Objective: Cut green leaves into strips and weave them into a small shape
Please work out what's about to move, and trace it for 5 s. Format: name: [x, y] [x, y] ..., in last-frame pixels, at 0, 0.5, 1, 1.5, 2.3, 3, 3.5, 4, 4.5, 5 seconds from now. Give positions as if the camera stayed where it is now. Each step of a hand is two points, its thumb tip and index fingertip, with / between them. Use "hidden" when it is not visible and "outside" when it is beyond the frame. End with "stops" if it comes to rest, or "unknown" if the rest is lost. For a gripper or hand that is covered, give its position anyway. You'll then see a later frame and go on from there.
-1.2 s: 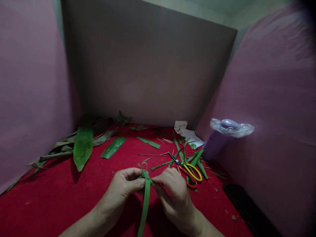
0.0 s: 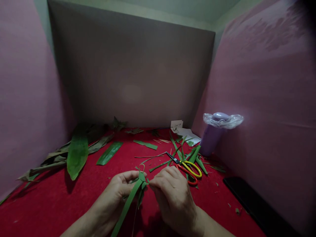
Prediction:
woven green leaf strip figure: [141, 181] [142, 183] [144, 187] [145, 186] [141, 181] [141, 184] [143, 184] [144, 186] [142, 186] [141, 182]
left hand: [147, 190]/[147, 179] [148, 189]/[147, 184] [147, 200]/[150, 191] [149, 195]/[151, 187] [147, 188]/[149, 176] [142, 183]/[144, 171] [147, 187]/[148, 178] [149, 197]/[151, 186] [147, 193]/[147, 179] [146, 191]/[144, 174]
right hand: [156, 186]/[150, 189] [154, 191]/[149, 194] [154, 191]/[153, 194] [153, 182]/[152, 186] [159, 174]/[153, 176] [153, 190]/[153, 197] [148, 192]/[151, 195] [150, 192]/[150, 195] [150, 194]/[148, 192] [153, 193]/[147, 192]

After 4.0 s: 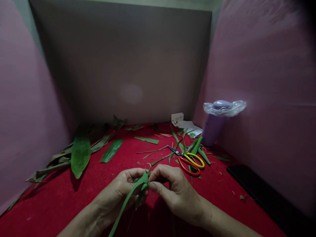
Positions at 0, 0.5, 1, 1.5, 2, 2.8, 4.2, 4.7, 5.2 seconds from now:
woven green leaf strip figure: [144, 180] [142, 180] [141, 177] [142, 181] [142, 180] [144, 182] [145, 186] [146, 188] [145, 190]
left hand: [149, 190]/[151, 180] [147, 187]/[147, 173] [146, 184]/[144, 168] [146, 189]/[145, 174] [146, 186]/[144, 174] [149, 184]/[145, 179] [148, 196]/[146, 184] [150, 196]/[149, 189] [149, 200]/[150, 190]
right hand: [150, 185]/[150, 188] [150, 188]/[148, 185] [152, 186]/[147, 186] [153, 177]/[153, 184] [152, 185]/[147, 187] [152, 176]/[153, 180] [150, 178]/[149, 180] stops

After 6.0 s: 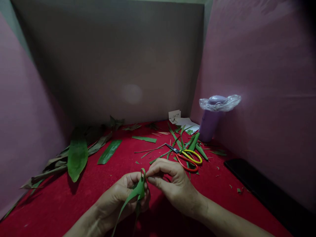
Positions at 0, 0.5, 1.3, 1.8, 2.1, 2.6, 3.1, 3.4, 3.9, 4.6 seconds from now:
woven green leaf strip figure: [140, 188] [140, 187] [146, 189] [144, 183] [143, 183] [139, 175] [141, 174] stops
left hand: [145, 198]/[145, 187] [144, 195]/[144, 187] [149, 190]/[147, 188] [145, 183]/[147, 185] [145, 183]/[149, 187] [142, 175]/[143, 173] [142, 174]/[142, 170] [143, 176]/[143, 169] [141, 175]/[139, 165] [141, 172]/[139, 166]
right hand: [148, 177]/[146, 180] [150, 176]/[147, 179] [152, 174]/[148, 175] [154, 159]/[148, 169] [153, 172]/[154, 173] [155, 165]/[156, 166] [153, 174]/[146, 171] [144, 177]/[151, 188] [143, 181]/[150, 189] [144, 182]/[150, 188]

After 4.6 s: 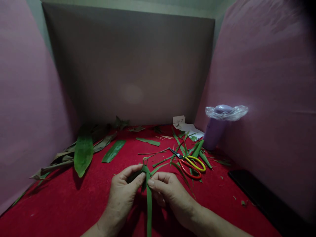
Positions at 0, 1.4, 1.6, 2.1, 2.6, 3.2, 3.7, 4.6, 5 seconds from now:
woven green leaf strip figure: [147, 174] [148, 176] [148, 176] [150, 177] [149, 179] [149, 180] [149, 179] [150, 178] [153, 179]
left hand: [147, 173]/[144, 166] [150, 177]/[147, 174] [150, 177]/[147, 174] [151, 175]/[151, 174] [150, 174]/[150, 177] [151, 177]/[150, 178] [151, 177]/[151, 174] [151, 177]/[149, 179] [152, 181]/[150, 176]
right hand: [149, 182]/[155, 190] [148, 178]/[154, 188] [148, 178]/[156, 188] [148, 178]/[155, 189] [146, 182]/[153, 193] [148, 184]/[154, 195] [149, 184]/[153, 196] [151, 185]/[155, 196] [156, 188]/[156, 196]

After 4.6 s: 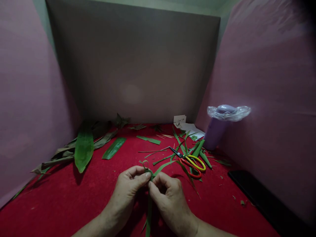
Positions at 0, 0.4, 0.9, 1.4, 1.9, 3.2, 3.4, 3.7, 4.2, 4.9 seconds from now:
woven green leaf strip figure: [151, 176] [153, 177] [153, 187] [158, 196] [154, 175] [151, 173] stops
left hand: [152, 174]/[149, 176] [152, 178]/[151, 173] [153, 186]/[151, 185] [152, 197]/[163, 204] [154, 179]/[154, 168] [154, 177]/[151, 171] [154, 177]/[151, 171] [153, 176]/[151, 170] [153, 177]/[152, 172] [152, 174]/[153, 178]
right hand: [151, 182]/[155, 193] [157, 185]/[157, 193] [160, 193]/[156, 195] [163, 197]/[158, 200] [157, 184]/[161, 196] [151, 176]/[155, 189] [150, 176]/[155, 189] [150, 177]/[155, 190] [149, 178]/[156, 191] [150, 180]/[154, 192]

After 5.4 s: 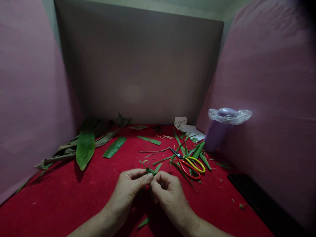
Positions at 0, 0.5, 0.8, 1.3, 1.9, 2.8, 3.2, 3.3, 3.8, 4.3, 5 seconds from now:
woven green leaf strip figure: [152, 173] [151, 173] [150, 173] [143, 170] [143, 168] [149, 172] [149, 172] [149, 172] [151, 173] [151, 174] [149, 176]
left hand: [154, 175]/[155, 179] [153, 174]/[154, 177] [154, 176]/[154, 178] [146, 166]/[146, 169] [144, 166]/[147, 168] [151, 171]/[154, 173] [152, 171]/[154, 174] [152, 172]/[154, 175] [153, 173]/[156, 174] [153, 174]/[156, 177] [154, 177]/[156, 180]
right hand: [151, 180]/[155, 192] [150, 182]/[153, 191] [150, 182]/[153, 190] [154, 181]/[155, 188] [164, 166]/[163, 163] [163, 170]/[157, 163] [162, 171]/[157, 170] [162, 171]/[157, 171] [162, 171]/[157, 171] [161, 171]/[156, 171] [160, 174]/[152, 171]

